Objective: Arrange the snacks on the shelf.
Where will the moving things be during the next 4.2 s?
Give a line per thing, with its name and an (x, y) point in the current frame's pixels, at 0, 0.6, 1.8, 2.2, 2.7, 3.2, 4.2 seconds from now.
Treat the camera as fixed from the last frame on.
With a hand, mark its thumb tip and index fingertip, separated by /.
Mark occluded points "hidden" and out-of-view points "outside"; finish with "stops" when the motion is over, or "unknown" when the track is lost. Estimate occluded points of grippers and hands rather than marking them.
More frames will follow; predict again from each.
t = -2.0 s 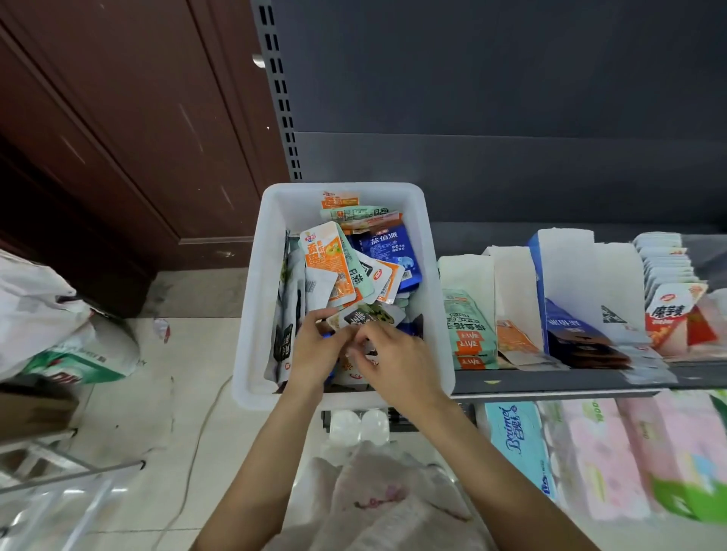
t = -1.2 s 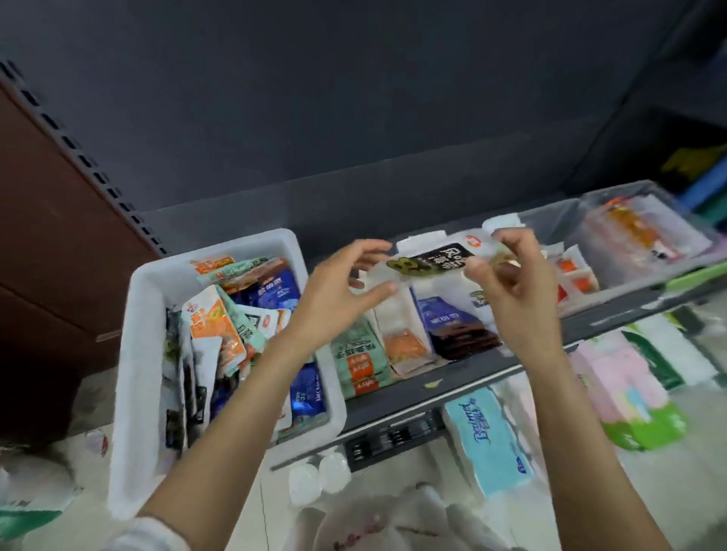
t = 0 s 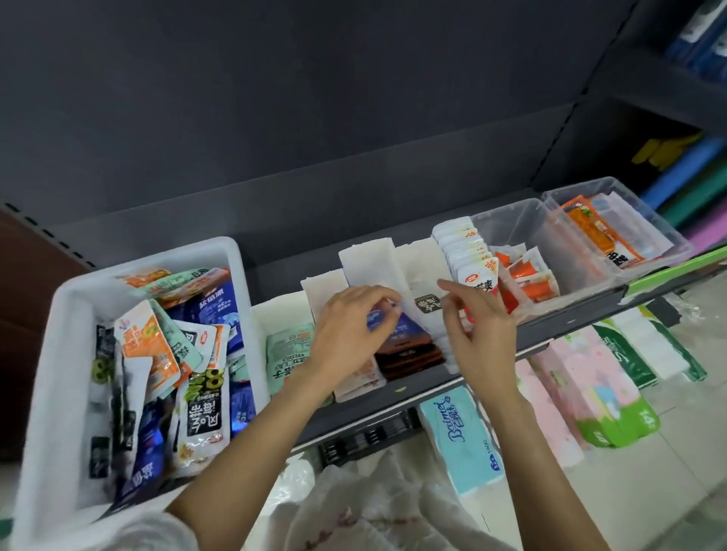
white and black seaweed snack packet: (204, 409) (199, 416) (339, 343) (478, 291) (432, 299) stops
white and black seaweed snack packet: (99, 437) (99, 437) (99, 437) (99, 437) (99, 437) (99, 437) (86, 407)
left hand: (395, 307)/(399, 299) (159, 431)/(142, 397) (322, 344)/(325, 331) (445, 280)/(450, 277) (432, 318)/(436, 292) (280, 358)/(281, 358) (56, 431)/(42, 400)
right hand: (449, 299)/(441, 282) (181, 421)/(211, 393) (369, 340)/(364, 329) (522, 299)/(516, 286) (450, 321)/(436, 308) (335, 342)/(320, 338) (77, 419)/(119, 397)

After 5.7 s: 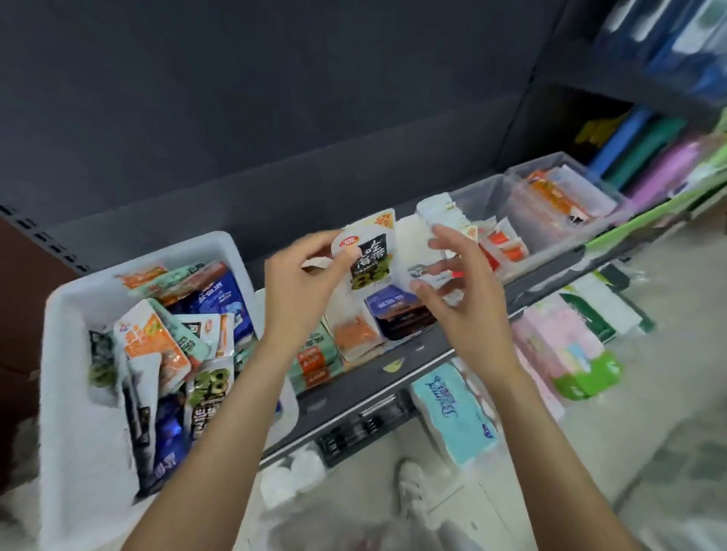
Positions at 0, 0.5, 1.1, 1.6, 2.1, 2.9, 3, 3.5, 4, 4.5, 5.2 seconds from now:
white and black seaweed snack packet: (368, 257) (448, 254) (419, 270) stops
orange and white snack packet: (153, 342) (153, 342) (153, 342) (153, 342) (148, 338) (191, 337) (224, 337) (366, 310) (349, 337) (357, 336) (357, 336)
mint green snack packet: (184, 334) (184, 334) (184, 334) (184, 334) (184, 334) (184, 334) (184, 334) (184, 334) (184, 334) (152, 336) (218, 299)
left hand: (355, 247)/(354, 234) (437, 260)/(448, 249) (406, 265)/(400, 260) (169, 413)/(148, 402) (157, 380)/(136, 354) (163, 321)/(175, 318) (202, 320)/(214, 310) (345, 307)/(354, 302) (308, 343)/(317, 328) (176, 370)/(150, 339) (173, 319)/(157, 289)
right hand: (414, 277)/(433, 225) (477, 250)/(472, 248) (446, 254)/(436, 245) (243, 372)/(227, 374) (159, 338)/(173, 324) (190, 322)/(195, 261) (233, 317)/(223, 256) (397, 308)/(388, 302) (365, 347)/(358, 342) (208, 355)/(158, 330) (257, 278)/(248, 285)

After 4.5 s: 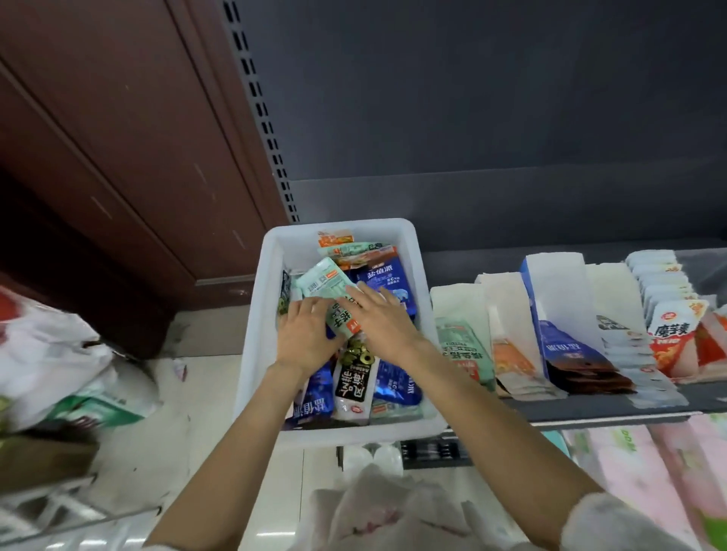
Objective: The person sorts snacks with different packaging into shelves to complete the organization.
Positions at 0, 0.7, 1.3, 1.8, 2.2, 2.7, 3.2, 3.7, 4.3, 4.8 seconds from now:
mint green snack packet: (333, 293) (416, 286) (502, 325) (459, 335) (465, 351) stops
white and black seaweed snack packet: (362, 308) (362, 308) (362, 308) (362, 308) (343, 309) (371, 315) (523, 341) (677, 321) (616, 321) (618, 324)
left hand: (343, 329)/(330, 295) (376, 289)/(369, 258) (476, 306)/(482, 299) (441, 345)/(445, 326) (326, 335)/(317, 307) (357, 308)/(358, 291) (509, 340)/(519, 329) (663, 320)/(675, 305) (599, 321)/(617, 300) (387, 339)/(379, 317)
right hand: (369, 328)/(340, 290) (459, 279)/(447, 282) (546, 329)/(532, 317) (478, 355)/(463, 333) (357, 331)/(351, 298) (385, 290)/(392, 297) (570, 341)/(564, 337) outside (658, 338)/(637, 314) (470, 330)/(449, 323)

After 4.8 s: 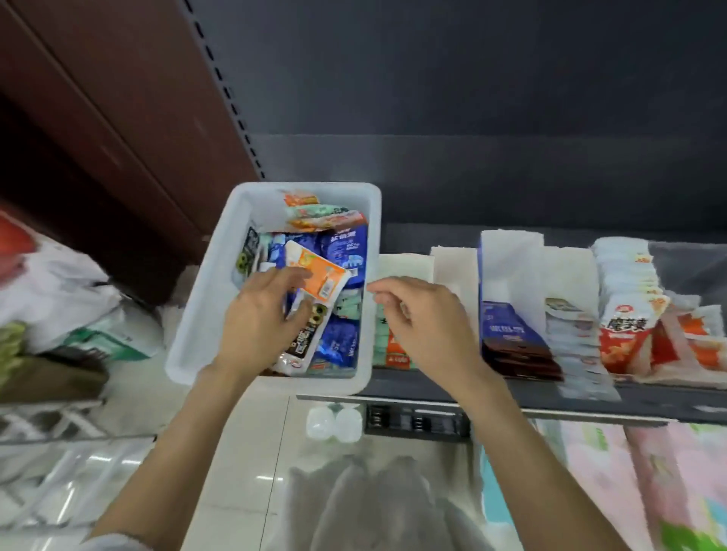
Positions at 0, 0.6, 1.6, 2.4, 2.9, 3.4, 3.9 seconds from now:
orange and white snack packet: (317, 274) (303, 247) (471, 325) (452, 329) stops
white and black seaweed snack packet: (259, 294) (259, 294) (259, 294) (259, 294) (261, 287) (277, 274) (268, 261)
left hand: (310, 296)/(309, 275) (267, 283)/(270, 263) (461, 303)/(470, 307) (339, 296)/(345, 283) (254, 311)/(248, 287) (238, 290)/(237, 269) (251, 271)/(258, 264)
right hand: (382, 294)/(366, 286) (317, 262)/(320, 252) (483, 347)/(482, 320) (435, 334)/(434, 323) (260, 286)/(276, 287) (295, 270)/(301, 272) (282, 291)/(273, 254)

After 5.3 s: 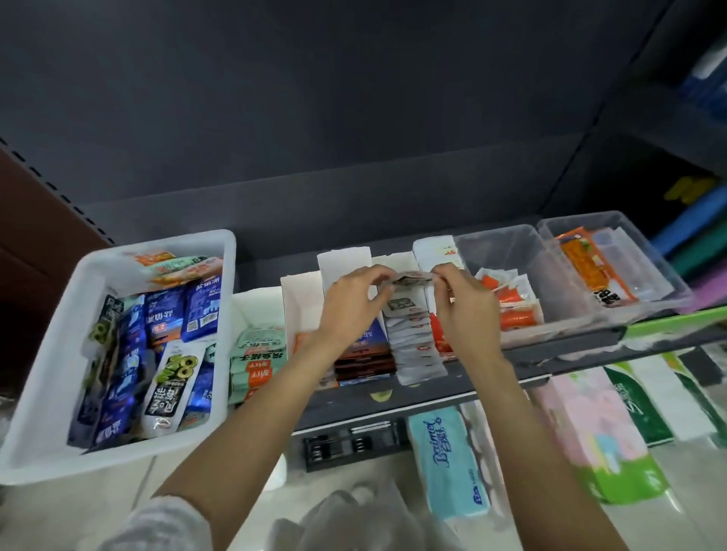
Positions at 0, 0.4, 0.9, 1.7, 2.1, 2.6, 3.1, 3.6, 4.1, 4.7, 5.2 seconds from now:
white and black seaweed snack packet: (409, 277) (400, 303) (393, 305) stops
blue snack packet with orange top: (204, 304) (204, 304) (204, 304) (187, 306) (167, 316) (343, 292) (357, 297) (347, 329) (358, 330) stops
blue snack packet with orange top: hidden hidden hidden hidden hidden (191, 308) (191, 308) (191, 308) (199, 301) (171, 297) (207, 314)
left hand: (393, 284)/(397, 273) (382, 308)/(392, 291) (233, 332)/(241, 327) (136, 348)/(133, 341) (142, 320)/(142, 310) (317, 289)/(321, 278) (334, 294)/(332, 290) (291, 349)/(302, 328) (131, 347)/(124, 324) (143, 313)/(171, 325) (198, 301)/(201, 288)
right hand: (438, 279)/(435, 276) (426, 317)/(418, 309) (284, 336)/(270, 334) (187, 313)/(166, 300) (200, 322)/(204, 301) (344, 289)/(351, 283) (365, 296)/(373, 288) (340, 334)/(336, 321) (187, 339)/(183, 301) (180, 294)/(191, 290) (217, 312)/(241, 256)

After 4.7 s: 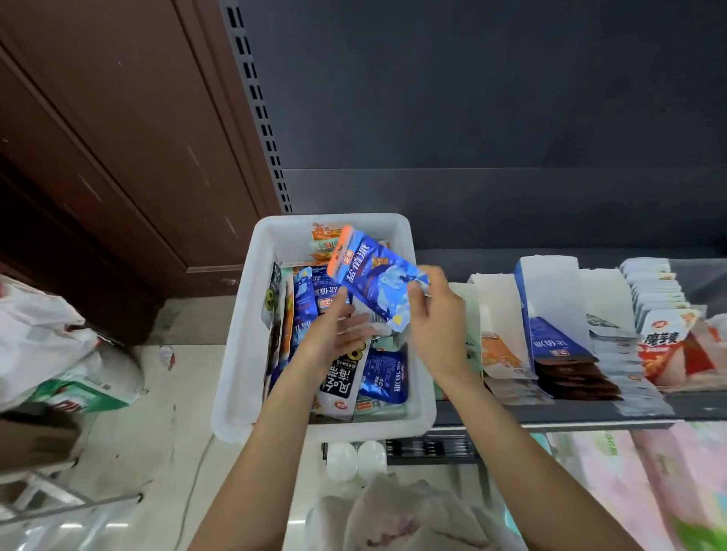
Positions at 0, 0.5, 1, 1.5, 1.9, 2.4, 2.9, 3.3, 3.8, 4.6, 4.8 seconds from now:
blue snack packet with orange top: (378, 278) (456, 306) (626, 314) (562, 344) stops
white and black seaweed snack packet: hidden (383, 291) (383, 291) (383, 291) (383, 291) (374, 282) (387, 290) (514, 335) (716, 325) (613, 321) hidden
left hand: (347, 290)/(363, 306) (454, 291)/(460, 278) (606, 305)/(616, 298) (531, 353)/(541, 327) (360, 306)/(351, 302) (337, 311)/(334, 296) (371, 287)/(368, 275) (497, 326)/(518, 312) (642, 308)/(650, 267) (602, 329)/(606, 309) (534, 309)/(531, 291)
right hand: (411, 279)/(412, 275) (488, 308)/(529, 253) (668, 325)/(685, 324) (603, 369)/(598, 350) (412, 315)/(393, 303) (359, 300)/(374, 277) (398, 297)/(407, 255) (542, 325)/(548, 312) outside (645, 340)/(628, 323) (632, 316)/(623, 290)

